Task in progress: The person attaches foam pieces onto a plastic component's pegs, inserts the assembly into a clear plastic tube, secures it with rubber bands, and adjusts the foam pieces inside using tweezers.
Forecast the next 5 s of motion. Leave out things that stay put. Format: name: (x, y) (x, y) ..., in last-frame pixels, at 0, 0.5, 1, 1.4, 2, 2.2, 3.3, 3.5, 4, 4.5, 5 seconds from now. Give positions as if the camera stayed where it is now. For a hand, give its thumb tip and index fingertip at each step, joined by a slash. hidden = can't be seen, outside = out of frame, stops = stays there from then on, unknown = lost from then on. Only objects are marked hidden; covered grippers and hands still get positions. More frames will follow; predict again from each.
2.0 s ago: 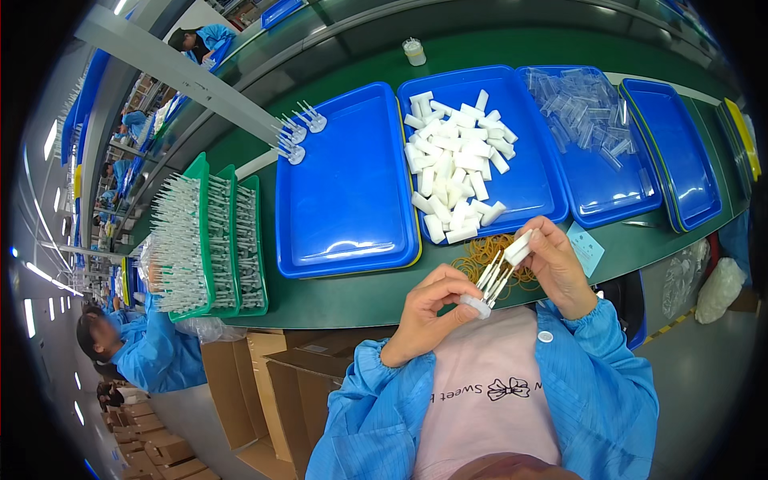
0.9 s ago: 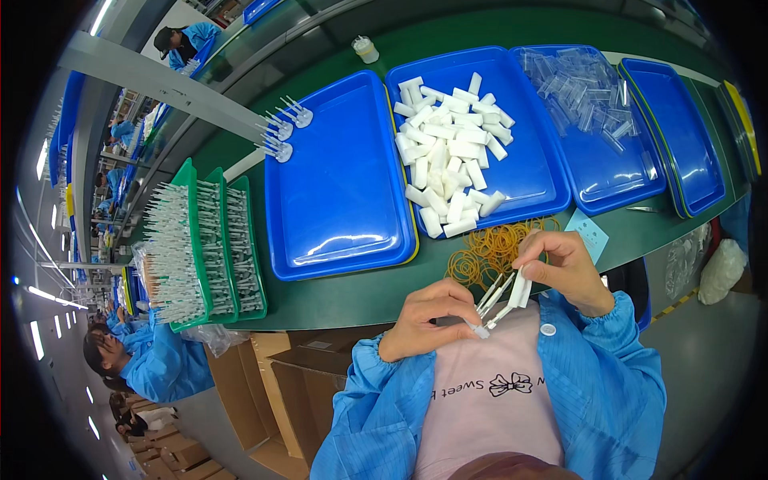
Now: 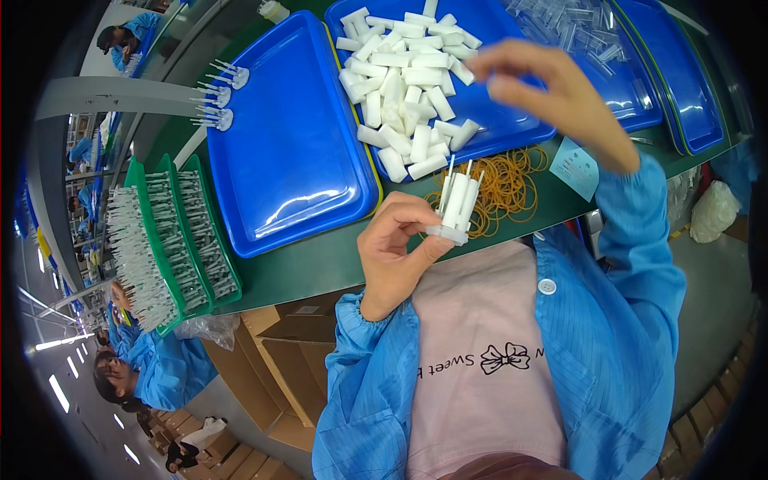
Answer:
plastic base with pegs: (449, 223) (439, 223) (444, 225) (445, 229) (453, 220) (421, 203) (454, 213) (449, 213) (443, 191) (436, 194) (460, 204)
white foam piece: hidden (474, 41) (478, 135) (476, 165) (463, 200) hidden hidden hidden hidden hidden hidden
white foam piece: hidden hidden hidden hidden hidden hidden (477, 159) (465, 185) hidden hidden hidden
white foam piece: hidden hidden hidden hidden hidden hidden hidden (462, 120) (462, 120) (465, 117) (486, 109)
left hand: (454, 242)/(440, 221) (440, 243)/(425, 219) (436, 243)/(434, 228) (444, 239)/(439, 219) (445, 232)/(429, 198) (422, 216)/(406, 197) (455, 232)/(455, 210) (454, 224)/(419, 173) (444, 206)/(428, 186) (432, 205)/(424, 188) (452, 216)/(454, 202)
right hand: (495, 94)/(476, 73) (482, 35)/(480, 27) (482, 111)/(479, 124) (473, 140)/(480, 151) (474, 194)/(467, 182) (479, 132)/(469, 112) (477, 140)/(481, 148) (469, 163)/(474, 170) (470, 121)/(457, 110) (485, 114)/(480, 103) (497, 97)/(487, 105)

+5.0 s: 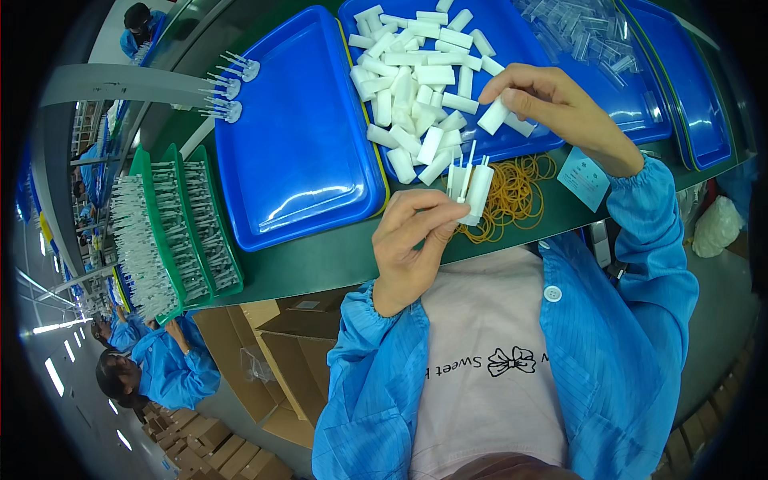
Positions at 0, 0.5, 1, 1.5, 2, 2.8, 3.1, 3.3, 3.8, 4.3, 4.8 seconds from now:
plastic base with pegs: (464, 209) (468, 214) (462, 203) (485, 218) (489, 222) (491, 232) (457, 201) (440, 190) (445, 215) (477, 208) (463, 221)
white foam piece: (494, 115) (481, 192) (467, 182) hidden hidden hidden hidden hidden hidden hidden hidden
white foam piece: (520, 124) (517, 122) (516, 120) (513, 132) (516, 147) (499, 221) hidden hidden hidden hidden hidden
clear plastic tube: hidden hidden hidden hidden hidden hidden hidden hidden (632, 99) (548, 167) (517, 184)
left hand: (457, 221)/(459, 206) (468, 227)/(469, 208) (451, 211)/(446, 201) (470, 234)/(480, 219) (462, 248)/(491, 231) (498, 260)/(466, 173) (451, 209)/(440, 159) (421, 189)/(435, 156) (408, 191)/(449, 167) (468, 211)/(470, 160) (464, 232)/(448, 184)
right hand: (506, 104)/(495, 111) (479, 177)/(483, 183) (521, 120)/(525, 107) (521, 116)/(508, 124) (520, 125)/(509, 138) (502, 212)/(494, 200) (589, 119)/(586, 87) (636, 96)/(637, 76) (633, 115)/(632, 83) (556, 179)/(569, 124) (506, 204)/(524, 154)

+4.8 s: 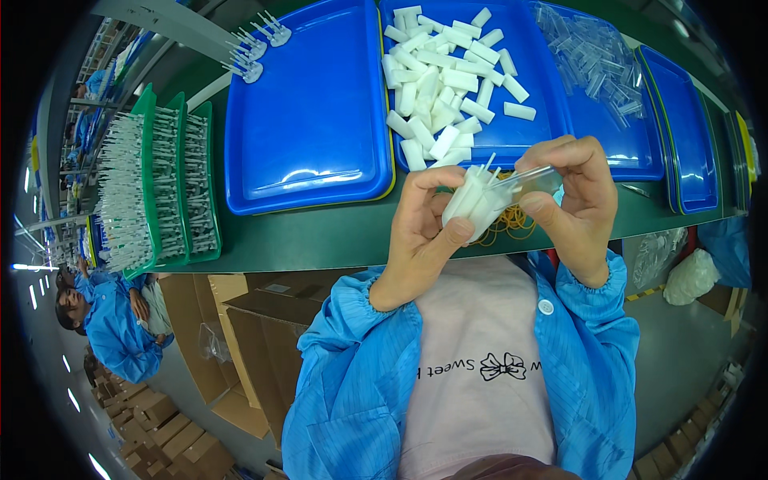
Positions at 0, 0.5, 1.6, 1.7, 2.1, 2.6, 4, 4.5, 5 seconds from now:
plastic base with pegs: (472, 212) (464, 209) (463, 217) (462, 217) (464, 220) (461, 187) (465, 177) (459, 176) (488, 196)
clear plastic tube: (528, 185) (537, 181) (511, 181) (509, 181) (516, 191) (527, 169) (482, 173) hidden hidden
clear plastic tube: hidden hidden hidden hidden hidden hidden hidden (603, 122) (560, 168)
left hand: (472, 222)/(462, 177) (457, 223)/(453, 187) (451, 217)/(447, 200) (452, 218)/(448, 201) (463, 225)/(463, 208) (432, 194)/(446, 166) (456, 200)/(432, 145) (446, 190)/(432, 148) (483, 228)/(471, 173)
right hand: (516, 201)/(538, 160) (538, 199)/(563, 155) (504, 200)/(527, 162) (507, 196)/(525, 158) (509, 206)/(531, 164) (525, 180)/(535, 150) (570, 140)/(564, 114) (608, 129)/(609, 117) (579, 154)/(574, 135)

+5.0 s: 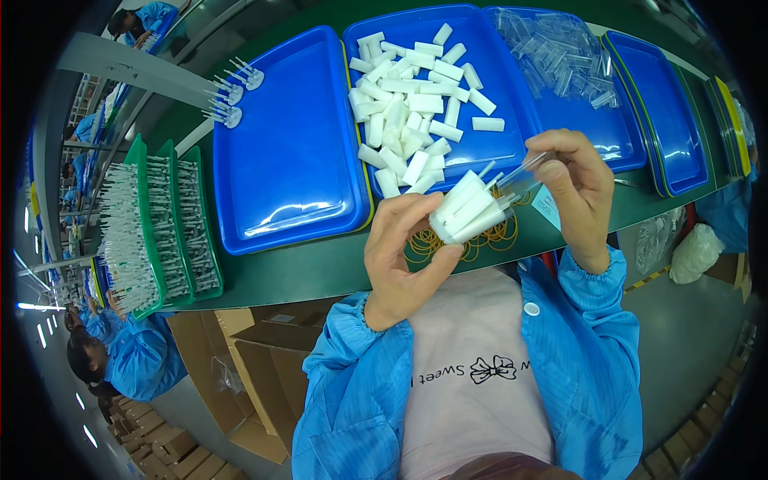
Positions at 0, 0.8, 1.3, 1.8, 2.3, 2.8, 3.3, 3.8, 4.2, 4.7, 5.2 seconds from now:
plastic base with pegs: (457, 216) (467, 218) (458, 196) (453, 195) (451, 241) (426, 198) (410, 207) (419, 216) (419, 215) (448, 213) (470, 220)
clear plastic tube: (523, 179) (527, 187) (520, 174) (504, 191) (476, 242) hidden hidden hidden hidden hidden hidden
clear plastic tube: hidden hidden hidden hidden hidden hidden hidden hidden (549, 66) (586, 161) (561, 179)
left hand: (457, 246)/(437, 197) (459, 252)/(464, 210) (459, 224)/(434, 173) (446, 219)/(430, 171) (448, 268)/(428, 223) (405, 211)/(403, 185) (387, 225)/(386, 188) (393, 234)/(392, 192) (393, 231)/(394, 193) (442, 241)/(428, 192) (464, 254)/(453, 204)
right hand: (541, 162)/(535, 143) (536, 184)/(542, 158) (538, 180)/(537, 151) (532, 190)/(536, 172) (500, 258)/(510, 243) (506, 136)/(500, 113) (543, 62)/(543, 43) (555, 87)/(552, 76) (555, 77)/(548, 65) (606, 168)/(588, 120) (575, 182)/(581, 135)

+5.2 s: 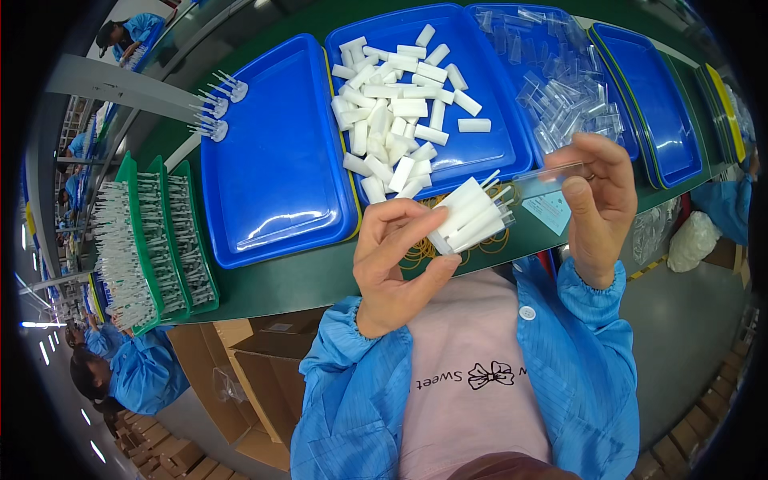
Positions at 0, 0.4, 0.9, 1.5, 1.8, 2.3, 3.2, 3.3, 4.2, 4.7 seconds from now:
plastic base with pegs: (458, 226) (468, 226) (470, 232) (452, 210) (462, 226) (452, 208) (458, 214) (461, 214) (466, 220) (481, 222)
clear plastic tube: (550, 180) (533, 196) (533, 203) (518, 197) (488, 226) hidden hidden hidden hidden hidden
clear plastic tube: hidden hidden hidden hidden hidden hidden (547, 173) (544, 175) (555, 173) (539, 188)
left hand: (454, 260)/(440, 210) (462, 259)/(459, 214) (462, 267)/(473, 227) (444, 232)/(429, 186) (455, 256)/(439, 207) (443, 232)/(422, 178) (453, 246)/(423, 189) (460, 248)/(433, 192) (460, 256)/(443, 195) (471, 259)/(480, 211)
right hand: (564, 183)/(569, 134) (551, 192)/(551, 143) (540, 208)/(543, 163) (525, 197)/(529, 176) (511, 240)/(521, 225) (545, 142)/(545, 122) (560, 171)/(547, 142) (553, 171)/(550, 128) (559, 172)/(564, 129) (539, 189)/(540, 138)

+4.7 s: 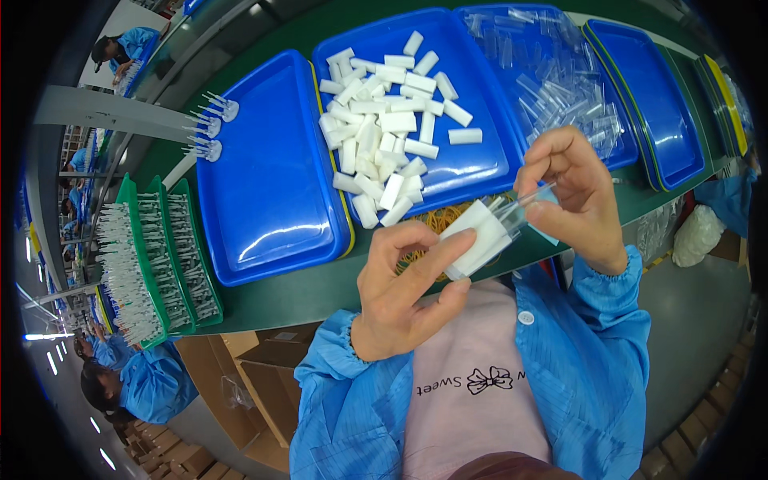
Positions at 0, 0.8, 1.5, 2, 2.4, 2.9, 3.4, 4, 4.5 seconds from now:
plastic base with pegs: (467, 245) (440, 210) (448, 233) (425, 207) (428, 208) (446, 223) (451, 235) (461, 251) (470, 268)
clear plastic tube: (526, 209) (499, 203) (470, 225) hidden hidden hidden hidden hidden hidden
clear plastic tube: hidden hidden hidden (529, 93) (524, 102) (508, 192) (504, 205) (481, 229) hidden
left hand: (458, 281)/(464, 236) (438, 241)/(410, 192) (445, 262)/(426, 214) (415, 233)/(392, 183) (423, 239)/(397, 185) (438, 259)/(418, 207) (442, 271)/(435, 220) (466, 286)/(456, 209) (461, 254)/(482, 222)
right hand: (526, 210)/(527, 156) (519, 203)/(515, 182) (487, 241)/(494, 227) (532, 126)/(530, 95) (529, 115)/(528, 90) (511, 193)/(505, 179) (504, 214)/(501, 191) (507, 240)/(507, 218) (475, 309)/(455, 202)

